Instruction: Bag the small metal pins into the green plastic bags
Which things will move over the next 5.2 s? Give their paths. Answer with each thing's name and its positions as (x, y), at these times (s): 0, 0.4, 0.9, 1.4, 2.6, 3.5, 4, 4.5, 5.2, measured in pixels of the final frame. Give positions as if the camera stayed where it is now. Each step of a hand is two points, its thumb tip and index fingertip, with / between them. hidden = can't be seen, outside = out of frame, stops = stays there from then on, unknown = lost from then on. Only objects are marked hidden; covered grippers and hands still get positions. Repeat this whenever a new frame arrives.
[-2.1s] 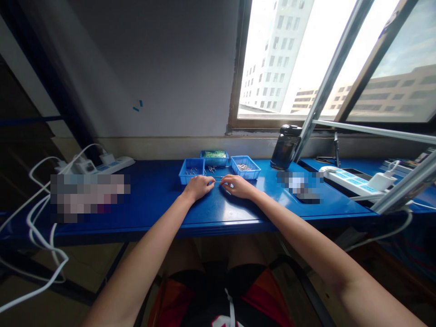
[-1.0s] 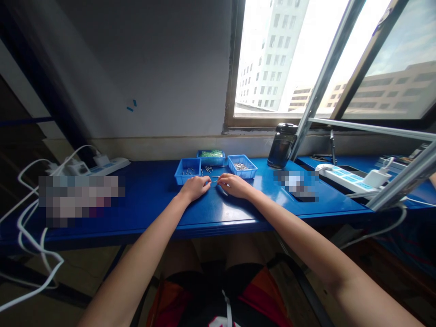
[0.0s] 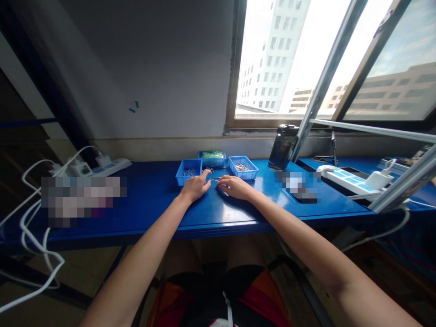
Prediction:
left hand: (210, 182)/(211, 174) (211, 186)/(210, 185) (211, 186)/(210, 186) (211, 187)/(210, 186) (211, 187)/(211, 186) (213, 188)/(212, 187) (215, 185)/(213, 185) (216, 186)/(217, 185) (214, 188)/(214, 187)
right hand: (221, 187)/(215, 187) (221, 179)/(222, 162) (223, 181)/(221, 167) (224, 183)/(221, 175) (224, 183)/(222, 181) (221, 185)/(219, 185) stops

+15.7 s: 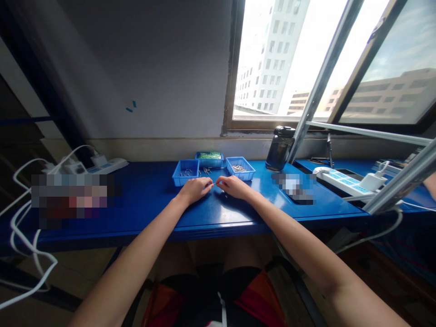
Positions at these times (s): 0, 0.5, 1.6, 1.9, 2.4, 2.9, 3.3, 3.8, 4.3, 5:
small thin metal pin: (215, 183) (214, 182) (213, 184) (214, 180) (240, 166) hidden hidden hidden hidden hidden
small thin metal pin: hidden hidden hidden hidden hidden hidden hidden hidden (212, 170) (213, 186)
right hand: (218, 186)/(217, 185) (218, 184)/(218, 185) (219, 186)/(219, 187) (221, 181)/(220, 181) (243, 166)/(244, 164) (218, 184)/(215, 181) (214, 172)/(212, 172) (218, 169)/(215, 170) (219, 175)/(215, 177) (215, 186)/(215, 186)

